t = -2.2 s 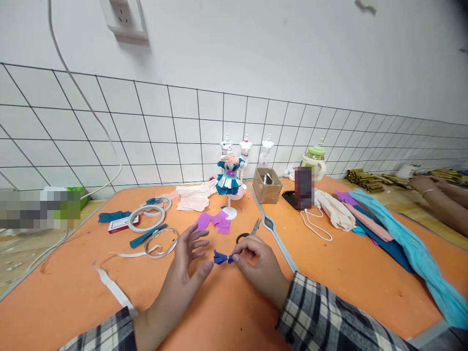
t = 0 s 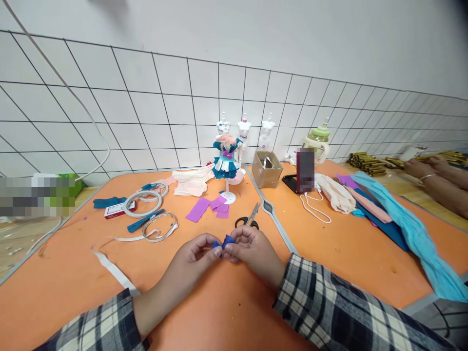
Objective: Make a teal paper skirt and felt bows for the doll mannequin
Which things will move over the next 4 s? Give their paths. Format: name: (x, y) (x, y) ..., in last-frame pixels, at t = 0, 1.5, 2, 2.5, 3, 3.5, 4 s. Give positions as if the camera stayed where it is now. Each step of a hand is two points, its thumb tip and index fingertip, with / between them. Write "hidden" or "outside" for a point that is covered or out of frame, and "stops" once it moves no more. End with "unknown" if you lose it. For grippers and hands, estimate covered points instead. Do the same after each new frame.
blue felt bow: (224, 244) (215, 243) (209, 236) (205, 231) (221, 252) stops
black-handled scissors: (249, 219) (249, 219) (240, 228) (249, 222) (238, 244) stops
left hand: (224, 250)/(222, 251) (216, 245)/(216, 251) (211, 241)/(210, 243) (208, 238)/(203, 238) (223, 257)/(218, 258) (225, 261)/(222, 247) (222, 251)/(224, 254)
right hand: (224, 247)/(230, 242) (230, 241)/(232, 227) (252, 239)/(245, 233) (253, 236)/(251, 225) (224, 264)/(233, 239) (233, 255)/(234, 239) (231, 260)/(228, 239)

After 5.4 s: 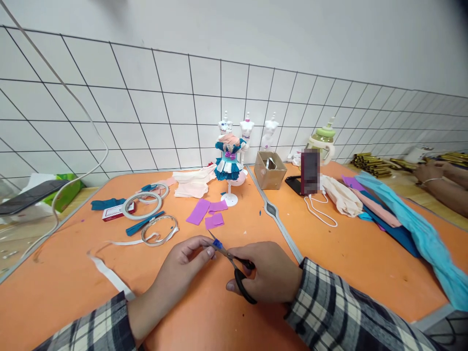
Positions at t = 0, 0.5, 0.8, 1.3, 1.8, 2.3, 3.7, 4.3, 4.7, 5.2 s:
black-handled scissors: (233, 261) (235, 262) (235, 262) (235, 264) (235, 265) (245, 242) (260, 242) stops
left hand: (217, 251)/(218, 251) (215, 251)/(216, 254) (216, 250)/(215, 253) (216, 251)/(216, 255) (218, 254)/(217, 259) (219, 249)/(224, 253) (205, 233)/(218, 245) (219, 250)/(219, 248) (215, 250)/(216, 244) (215, 245)/(216, 243)
right hand: (230, 290)/(242, 275) (231, 285)/(242, 275) (231, 284)/(241, 275) (230, 289)/(242, 279) (229, 289)/(241, 278) (237, 257)/(242, 240) (215, 236)/(214, 235) (216, 247)/(219, 241) (220, 245)/(218, 239) (220, 246)/(217, 233)

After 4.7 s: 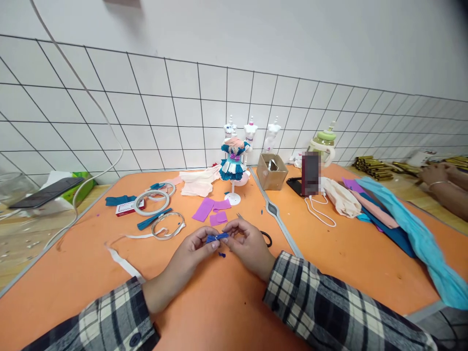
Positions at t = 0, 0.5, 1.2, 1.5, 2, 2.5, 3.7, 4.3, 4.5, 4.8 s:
blue felt bow: (217, 237) (219, 238) (219, 240) (216, 240) (218, 237) (218, 236) (221, 242) (220, 240) (224, 248) (224, 245)
left hand: (220, 243)/(221, 238) (219, 239)/(220, 237) (219, 238)/(217, 241) (214, 232)/(215, 235) (223, 243)/(223, 234) (227, 243)/(225, 238) (221, 237)/(218, 241) (225, 245)/(224, 248) (227, 254)/(224, 259) (228, 253)/(232, 248)
right hand: (224, 239)/(223, 234) (224, 240)/(222, 229) (219, 244)/(222, 240) (220, 241)/(224, 242) (222, 237)/(225, 238) (224, 234)/(226, 235) (224, 242)/(225, 239) (222, 239)/(223, 233) (217, 255)/(216, 233) (221, 244)/(226, 240)

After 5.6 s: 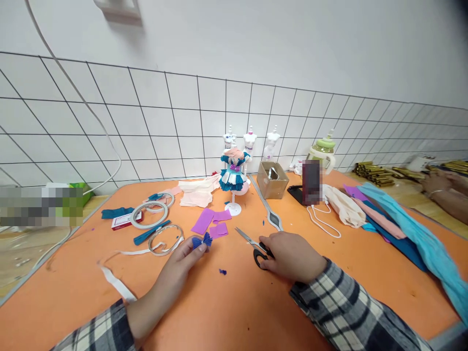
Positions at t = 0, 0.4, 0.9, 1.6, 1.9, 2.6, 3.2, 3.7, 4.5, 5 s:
blue felt bow: (203, 241) (204, 241) (203, 245) (206, 249) (205, 249) (205, 249) (206, 249) (206, 249) (211, 253) (224, 273)
black-handled scissors: (255, 247) (258, 250) (230, 267) (231, 268) (231, 268) (233, 272) (232, 272) (232, 272) (250, 244) (243, 244)
left hand: (207, 246)/(207, 252) (208, 247)/(210, 252) (207, 253)/(211, 254) (210, 257)/(214, 259) (209, 258)/(214, 260) (208, 257)/(211, 258) (211, 257)/(213, 258) (210, 257)/(212, 257) (217, 260)/(216, 268) (228, 275)/(223, 286)
right hand: (263, 260)/(267, 253) (268, 257)/(265, 255) (227, 304)/(234, 271) (227, 303)/(229, 273) (227, 302)/(229, 273) (230, 303)/(232, 277) (229, 304)/(231, 278) (228, 304)/(230, 279) (249, 259)/(249, 245) (238, 270)/(229, 245)

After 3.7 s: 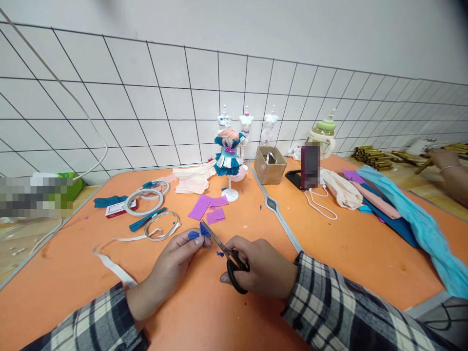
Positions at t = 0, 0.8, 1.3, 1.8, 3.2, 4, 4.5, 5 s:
blue felt bow: (200, 233) (206, 236) (220, 255) (218, 251) (225, 255) (211, 234) (193, 231) (203, 235)
black-handled scissors: (227, 253) (247, 228) (239, 227) (239, 227) (239, 227) (245, 235) (234, 250) (225, 265)
left hand: (205, 240)/(208, 240) (212, 243)/(212, 250) (224, 257)/(220, 267) (225, 257)/(225, 266) (219, 253)/(223, 259) (209, 236)/(210, 245) (191, 230)/(194, 237) (201, 236)/(203, 245)
right hand: (225, 283)/(227, 260) (245, 241)/(246, 229) (234, 252)/(225, 228) (229, 257)/(220, 245) (228, 262)/(223, 255) (257, 243)/(254, 237) (233, 271)/(229, 251) (225, 296)/(224, 274)

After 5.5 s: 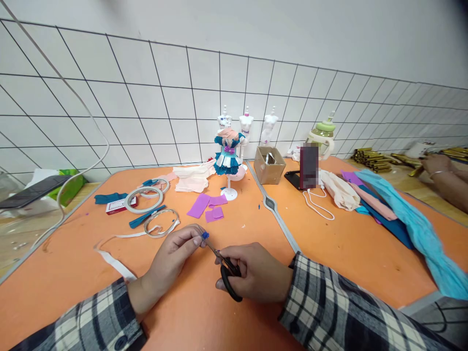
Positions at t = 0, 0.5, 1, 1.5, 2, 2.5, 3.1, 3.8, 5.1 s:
blue felt bow: (204, 236) (205, 236) (203, 237) (205, 236) (205, 237) (205, 236) (206, 238) (209, 241) (213, 238)
black-handled scissors: (223, 261) (223, 260) (222, 261) (223, 263) (223, 263) (224, 263) (224, 263) (225, 264) (244, 232)
left hand: (202, 237)/(203, 248) (202, 238)/(203, 249) (201, 238)/(201, 250) (203, 238)/(202, 251) (204, 240)/(202, 252) (202, 238)/(200, 251) (204, 238)/(202, 253) (209, 244)/(205, 256) (215, 241)/(217, 242)
right hand: (220, 290)/(221, 274) (220, 286)/(219, 274) (219, 285)/(220, 274) (218, 287)/(220, 278) (218, 288)/(220, 277) (218, 287)/(220, 276) (218, 286)/(220, 275) (219, 290)/(219, 275) (249, 242)/(245, 228)

